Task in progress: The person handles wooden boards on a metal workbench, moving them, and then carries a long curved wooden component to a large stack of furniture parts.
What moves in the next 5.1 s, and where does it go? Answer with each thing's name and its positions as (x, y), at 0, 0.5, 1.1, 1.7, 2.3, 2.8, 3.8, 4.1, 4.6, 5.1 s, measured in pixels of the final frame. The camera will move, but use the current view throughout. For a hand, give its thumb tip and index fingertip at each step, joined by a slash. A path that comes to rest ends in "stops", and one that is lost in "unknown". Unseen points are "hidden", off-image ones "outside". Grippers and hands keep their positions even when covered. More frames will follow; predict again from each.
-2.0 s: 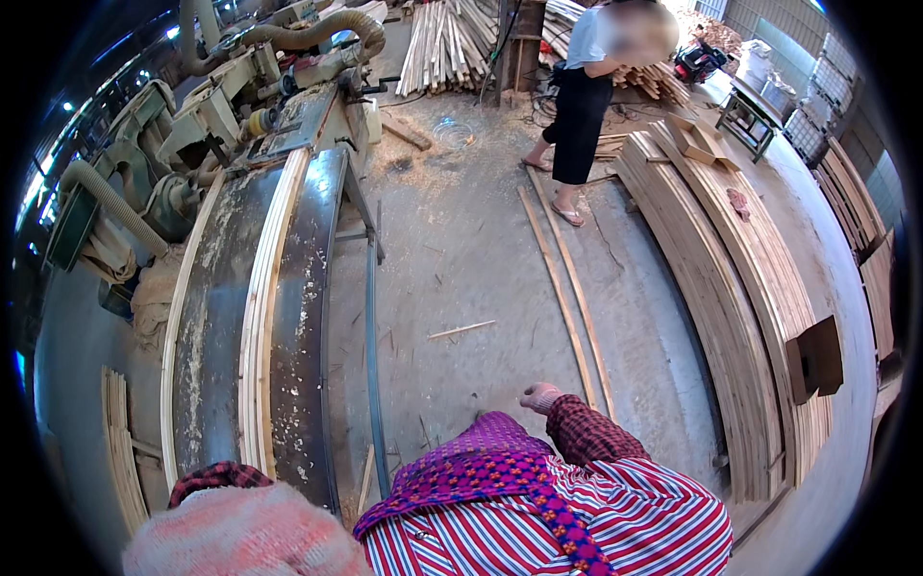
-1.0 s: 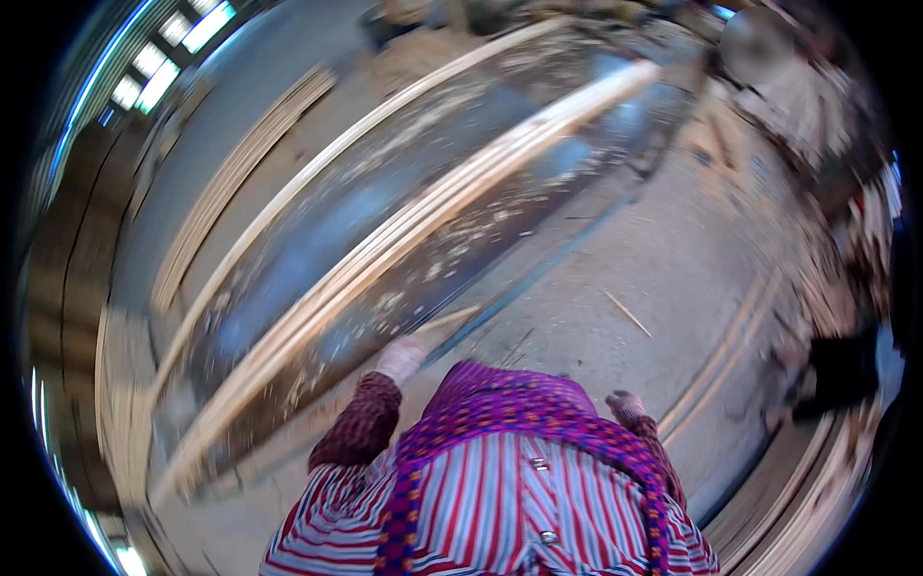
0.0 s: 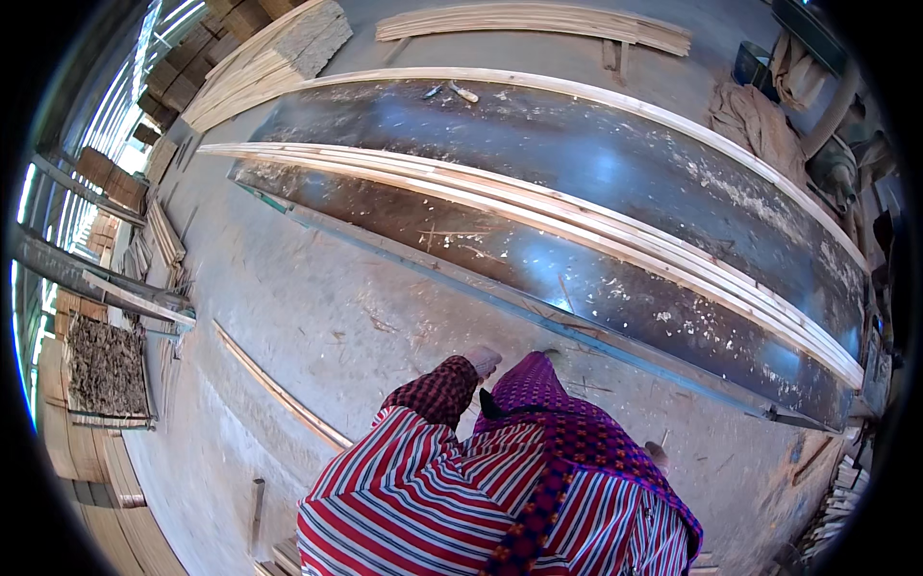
bundle of long pale wooden slats: (476, 192) (476, 192) (476, 192) (476, 192) (486, 188) (491, 183) (344, 143) (382, 149) (438, 136) (438, 136)
left hand: (500, 358)/(496, 368) (547, 338)/(544, 347) (546, 322)/(541, 331) (410, 362)/(415, 369) (334, 353)/(323, 357) (303, 329)/(299, 333) (296, 337)/(295, 341) (239, 199)/(245, 202) (271, 237)/(268, 240) (314, 151)/(314, 151)
right hand: (637, 451)/(644, 446) (634, 470)/(638, 467) (586, 498)/(588, 504) (659, 249)/(663, 236) (463, 155)/(481, 156) (426, 122)/(437, 125) (313, 139)/(317, 120) (319, 138)/(324, 116) (293, 136)/(299, 113) (367, 300)/(383, 314)

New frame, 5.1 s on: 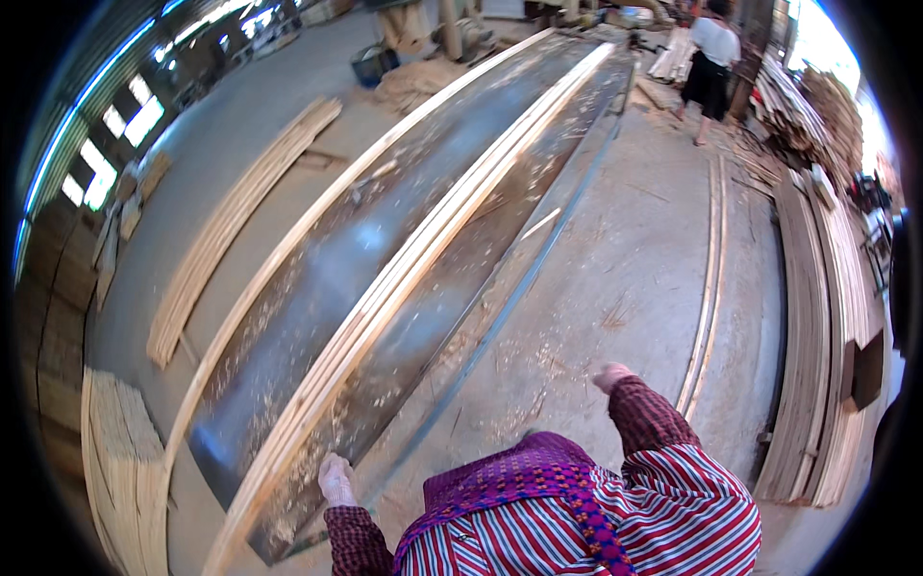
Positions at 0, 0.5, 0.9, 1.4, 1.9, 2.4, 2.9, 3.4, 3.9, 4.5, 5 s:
bundle of long pale wooden slats: (430, 238) (477, 183) (495, 186) (494, 195) (472, 239) (488, 240) stops
pair of long pale wooden slats: (346, 180) (346, 180) (346, 180) (346, 180) (346, 180) (367, 141) (383, 144) (380, 149) (386, 146) stops
left hand: (342, 448)/(341, 448) (413, 289)/(371, 265) (433, 300)/(402, 291) (438, 299)/(410, 289) (436, 300)/(413, 289) (326, 226)/(313, 222) (332, 229)/(320, 223) (337, 226)/(325, 215) (329, 239)/(318, 229) (341, 219)/(330, 212) (320, 217)/(321, 234)
right hand: (595, 384)/(605, 375) (606, 384)/(614, 376) (596, 313)/(606, 311) (480, 233)/(473, 204) (477, 254)/(455, 231) (431, 188)/(439, 169) stops

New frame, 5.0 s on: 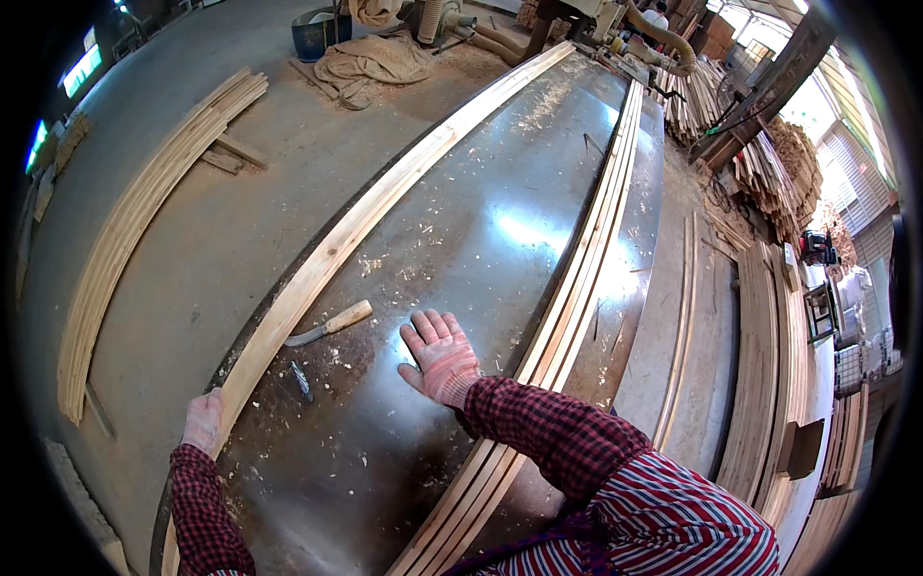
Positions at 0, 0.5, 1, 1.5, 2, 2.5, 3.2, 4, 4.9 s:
pair of long pale wooden slats: (317, 271) (307, 278) (311, 271) (313, 268) (283, 305) (268, 333) (272, 316) (304, 281) (303, 283)
left hand: (216, 387)/(222, 404) (238, 378)/(228, 374) (246, 397)/(223, 377) (243, 395)/(215, 368) (254, 391)/(235, 379) (225, 454)/(196, 427) (207, 459)/(191, 435) (207, 490)/(192, 466) (214, 489)/(196, 470)
right hand: (404, 365)/(409, 324) (406, 363)/(412, 322) (404, 363)/(409, 322) (404, 367)/(409, 326) (419, 356)/(413, 318) (434, 333)/(430, 299) (427, 349)/(421, 311) unknown

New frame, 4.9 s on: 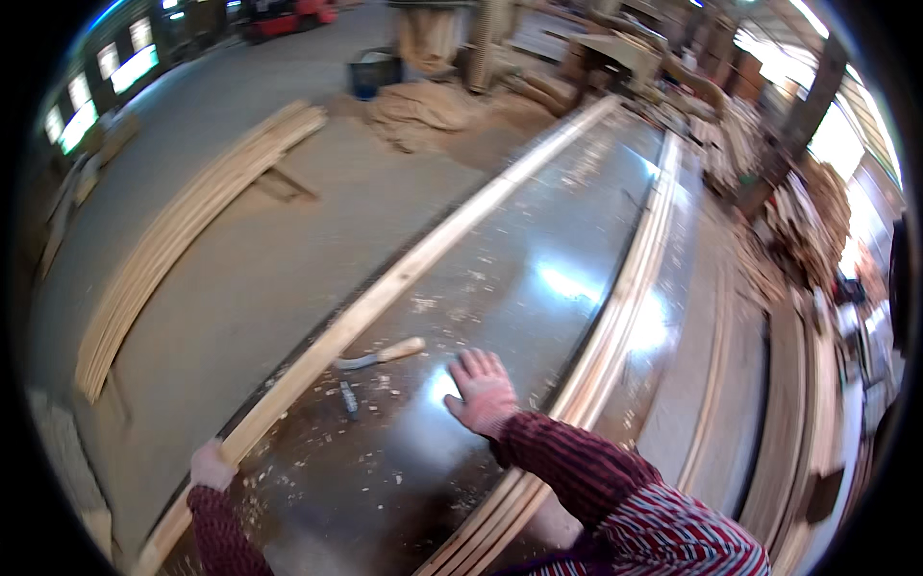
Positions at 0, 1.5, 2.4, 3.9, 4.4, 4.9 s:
bundle of long pale wooden slats: (528, 485) (543, 439) (541, 425) (570, 408) (577, 407) (583, 406)
left hand: (234, 468)/(221, 448) (467, 556)/(422, 530) (454, 552)/(411, 529) (490, 524)/(452, 505) (494, 526)/(456, 509) (494, 530)/(454, 516)
right hand: (451, 399)/(459, 363) (498, 431)/(500, 402) (534, 467)/(508, 424) (574, 425)/(546, 388) (570, 419)/(547, 386) (536, 392)/(549, 383)

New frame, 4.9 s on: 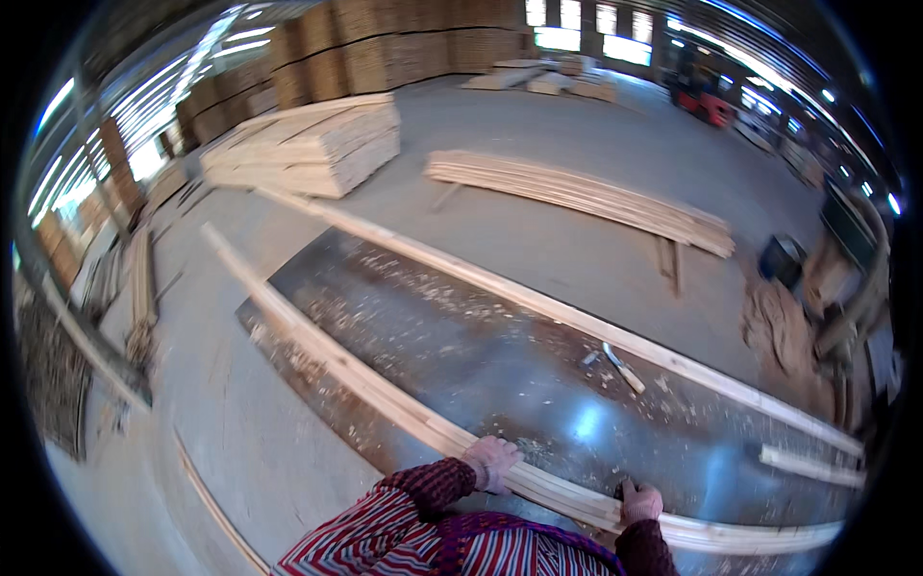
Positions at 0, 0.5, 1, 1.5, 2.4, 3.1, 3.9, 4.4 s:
bundle of long pale wooden slats: (627, 518) (619, 507) (613, 509) (614, 512) (607, 509) (623, 525) (619, 527) (605, 528)
single long pale wooden slat: (822, 471) (822, 471) (822, 471) (822, 471) (822, 471) (707, 417) (689, 408) (674, 398)
left hand: (507, 490)/(511, 459) (490, 490)/(497, 448) (487, 491)/(496, 454) (488, 494)/(499, 458) (478, 489)/(488, 449) (469, 492)/(477, 458) (479, 498)/(487, 462) (480, 497)/(485, 468)
right hand: (625, 481)/(632, 492) (619, 471)/(621, 484) (621, 474)/(623, 484) (623, 476)/(625, 488) (620, 472)/(620, 480) (706, 435)/(712, 429) (676, 410)/(680, 402) (637, 422)/(638, 419)

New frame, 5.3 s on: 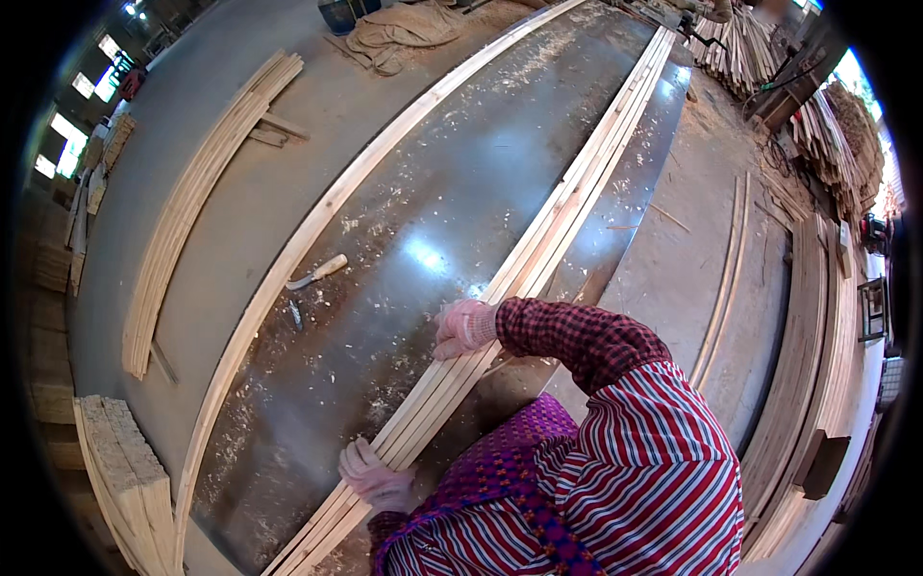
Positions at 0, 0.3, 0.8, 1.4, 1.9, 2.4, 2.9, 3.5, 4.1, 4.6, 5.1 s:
bundle of long pale wooden slats: (487, 334) (483, 325) (442, 368) (429, 327) (339, 465) (308, 516) (285, 544) (343, 477) (416, 370) (457, 307) (462, 317)
single long pale wooden slat: (477, 307) (432, 371) (369, 456) hidden hidden hidden hidden hidden hidden hidden hidden
left hand: (416, 459)/(363, 437) (418, 460)/(373, 443) (417, 456)/(372, 432) (400, 574)/outside outside outside outside outside/(252, 575) (371, 473)/(337, 448) (404, 428)/(350, 394) (423, 426)/(382, 397)
right hand: (441, 355)/(447, 343) (430, 348)/(456, 338) (429, 437)/(375, 405) (431, 410)/(369, 372) (293, 567)/(254, 542) outside/(259, 559) outside/(259, 574) (543, 570)/(562, 565) (534, 545)/(550, 532) (561, 469)/(569, 461) (418, 296)/(417, 266)

